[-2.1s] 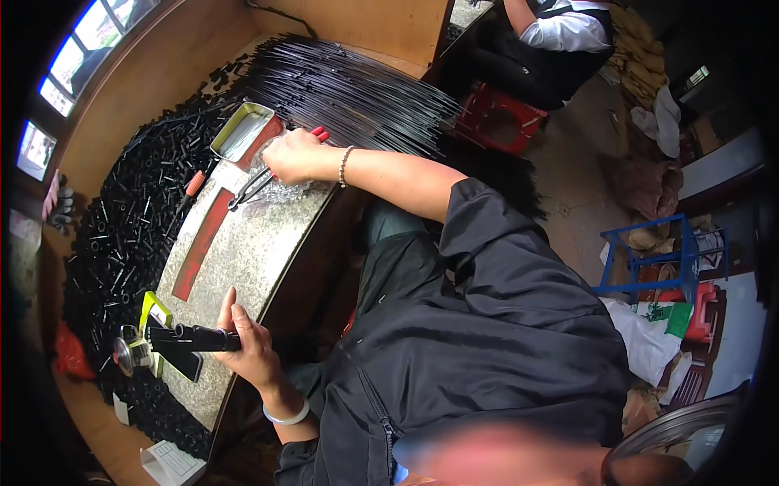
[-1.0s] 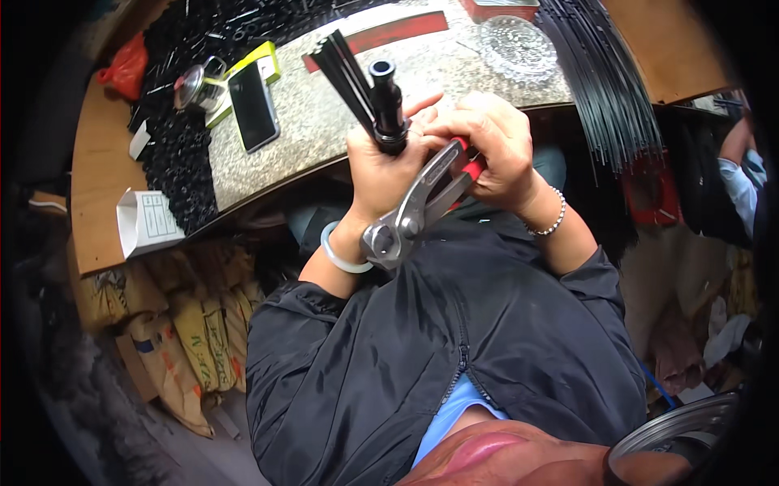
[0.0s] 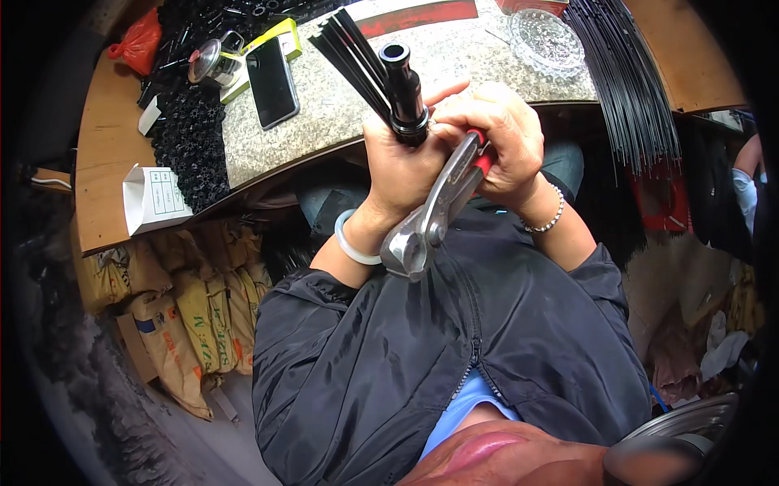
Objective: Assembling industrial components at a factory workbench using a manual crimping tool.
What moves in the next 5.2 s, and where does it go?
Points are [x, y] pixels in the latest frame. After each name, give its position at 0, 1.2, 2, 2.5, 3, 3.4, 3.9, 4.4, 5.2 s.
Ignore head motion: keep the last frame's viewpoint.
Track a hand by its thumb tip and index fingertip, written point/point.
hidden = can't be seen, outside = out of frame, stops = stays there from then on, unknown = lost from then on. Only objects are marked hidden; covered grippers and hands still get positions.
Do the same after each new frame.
red-handled crimping pliers: [446, 197] [489, 121] [492, 158] [497, 143] [451, 70] [474, 78] stops
black umbrella rib bundle with runner: [405, 124] [367, 123] [390, 133] [383, 127] [314, 152] [487, 249] [470, 168] [489, 178] [474, 154]
left hand: [452, 121]/[456, 106] [410, 89]/[418, 67] [440, 102]/[445, 74] [425, 102]/[430, 68] [329, 106]/[334, 74] [311, 187]/[375, 208] [491, 134]/[492, 85] [362, 127]/[358, 106] [224, 108]/[215, 102]
right hand: [436, 130]/[448, 111] [497, 168]/[478, 153] [503, 197]/[518, 207] [510, 173]/[533, 173] [465, 93]/[470, 66] [577, 316]/[567, 204] [425, 184]/[442, 184] [612, 122]/[552, 82] [473, 113]/[479, 102]

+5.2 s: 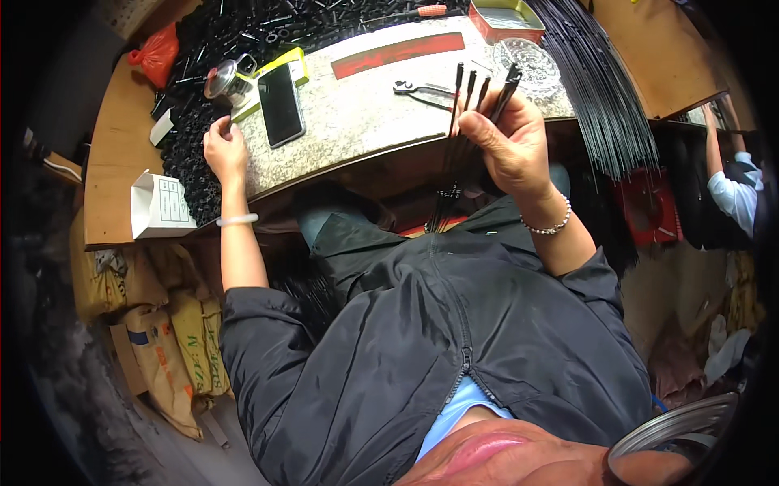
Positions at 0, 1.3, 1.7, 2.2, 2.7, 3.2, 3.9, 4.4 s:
black plastic notched cap: hidden [463, 54] [463, 53] [458, 68] [460, 83] [464, 84] [456, 79] [442, 74]
left hand: [235, 126]/[227, 119] [440, 54]/[460, 30] [441, 53]/[461, 31] [451, 90]/[461, 48] [449, 98]/[466, 64] [449, 105]/[464, 70] [465, 102]/[472, 47] [457, 97]/[460, 50]
right hand: [460, 123]/[465, 115] [439, 128]/[439, 129] [437, 132]/[437, 138] [439, 132]/[438, 140] [473, 120]/[449, 115] [460, 127]/[443, 115] [447, 119]/[450, 118] [461, 119]/[454, 118]

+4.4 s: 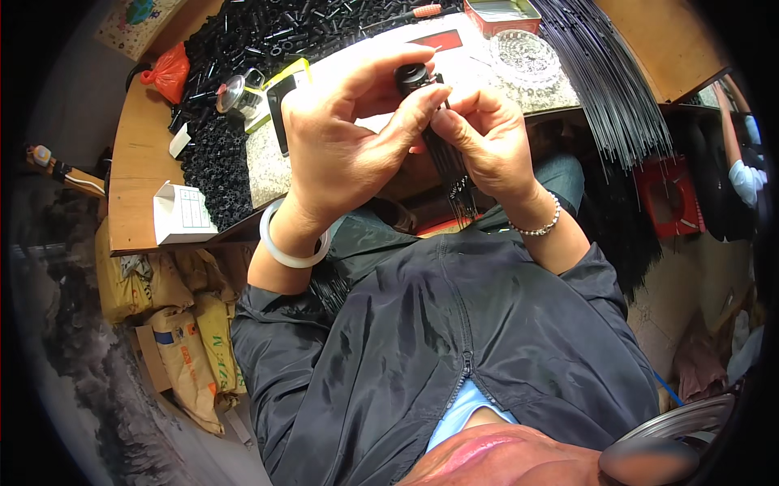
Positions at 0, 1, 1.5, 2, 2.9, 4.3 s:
red-handled crimping pliers: [464, 103] [464, 103] [464, 103] [464, 103] [469, 112] [457, 162]
black umbrella rib bundle with runner: [446, 158] [423, 122] [397, 144] [380, 163] [370, 142] [387, 159]
black plastic notched cap: [411, 77] [385, 79] [370, 113] [366, 143] [352, 107] [376, 131]
left hand: [429, 96]/[425, 51] [430, 92]/[398, 12] [428, 100]/[445, 93] [404, 119]/[412, 75] [374, 83]/[392, 69] [404, 108]/[423, 94]
right hand: [439, 117]/[434, 117] [412, 130]/[411, 122] [398, 161]/[386, 128] [403, 150]/[417, 128] [519, 142]/[512, 112] [491, 220]/[472, 164]

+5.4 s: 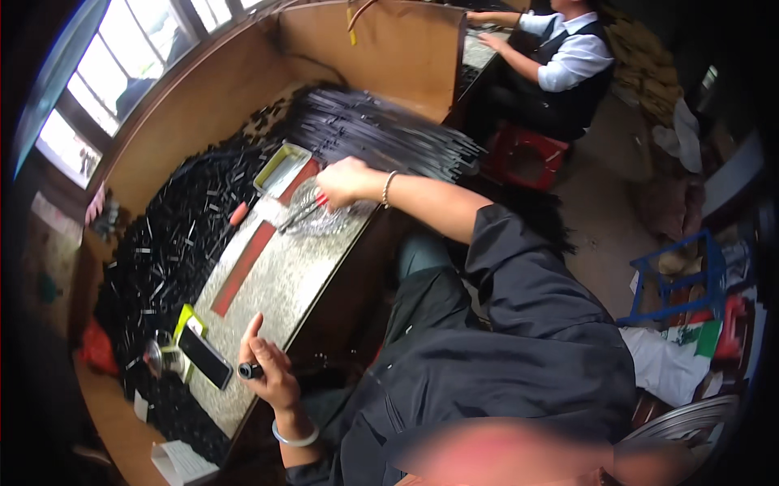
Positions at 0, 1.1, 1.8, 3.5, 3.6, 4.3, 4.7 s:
red-handled crimping pliers: [312, 205] [351, 348] [344, 392] [321, 396] [317, 398] [304, 338] [309, 331]
black umbrella rib bundle with runner: [265, 372] [300, 365] [291, 361] [278, 363] [277, 362] [262, 363] [268, 365]
black plastic notched cap: [248, 371] [287, 359] [274, 354] [263, 349] [262, 349] [242, 353] [249, 354]
left hand: [252, 339]/[256, 316] [292, 327]/[301, 315] [280, 328]/[277, 301] [278, 334]/[264, 304] [278, 334]/[265, 304] [241, 330]/[247, 304] [247, 332]/[253, 306]
right hand: [334, 210]/[339, 192] [305, 324]/[294, 312] [296, 359]/[285, 348] [282, 358]/[262, 346] [281, 357]/[262, 346] [338, 343]/[343, 340] [341, 334]/[349, 332]

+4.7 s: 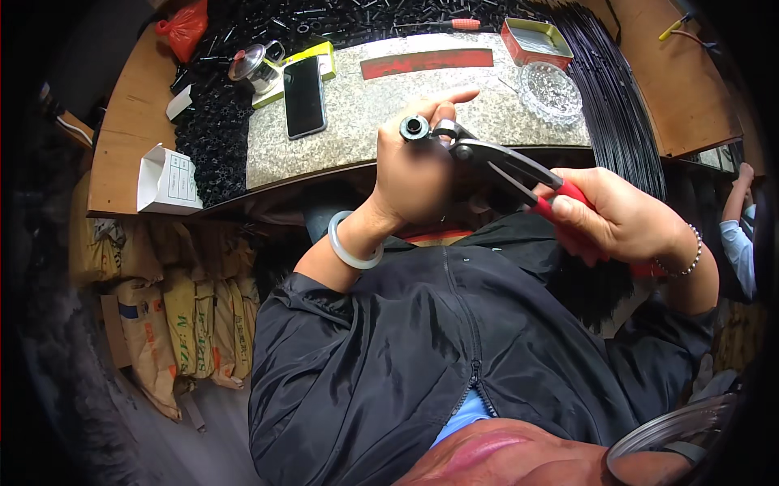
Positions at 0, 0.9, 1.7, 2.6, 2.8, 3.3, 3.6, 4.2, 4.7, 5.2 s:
red-handled crimping pliers: [514, 173] [517, 153] [526, 166] [504, 159] [502, 161] [529, 167] [524, 138] [492, 111] [489, 113] [497, 117]
black umbrella rib bundle with runner: [422, 156] [430, 145] [433, 151] [427, 146] [421, 145] [430, 146] [426, 136] [430, 151] [394, 136] [321, 289]
black plastic notched cap: [414, 126] [413, 103] [416, 109] [406, 101] [389, 98] [414, 98] [413, 71] [417, 71] [408, 54] hidden
left hand: [453, 107]/[469, 94] [477, 103]/[501, 108] [472, 99]/[494, 99] [455, 74]/[478, 82] [455, 74]/[481, 77] [483, 86]/[503, 116] [466, 65]/[487, 95] [476, 124]/[481, 97] [406, 157]/[384, 128] [343, 335]/[324, 327]
right hand: [547, 209]/[536, 211] [553, 195]/[564, 208] [571, 196]/[566, 221] [540, 218]/[536, 204] [543, 215]/[516, 179] [566, 212]/[584, 234] [564, 196]/[587, 205] [506, 133]/[509, 109] [498, 147]/[502, 123] [488, 156]/[487, 136]

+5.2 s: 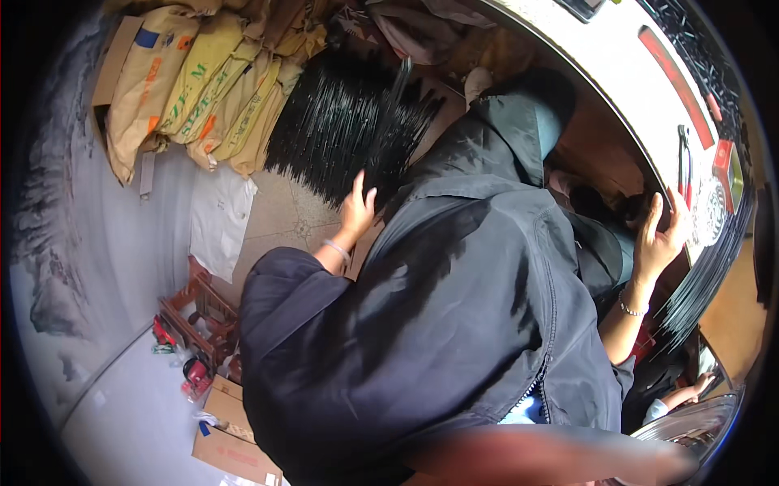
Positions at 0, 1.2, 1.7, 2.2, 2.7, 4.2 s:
left hand: [371, 186]/[358, 165] [539, 159]/[536, 157] [532, 158]/[530, 156] [541, 154]/[539, 151] [542, 158]/[539, 154] unknown
right hand: [658, 198]/[672, 188] [710, 272]/[711, 275] [712, 274]/[710, 276] [709, 287]/[713, 288] [715, 290]/[713, 290] [736, 351]/[738, 352]

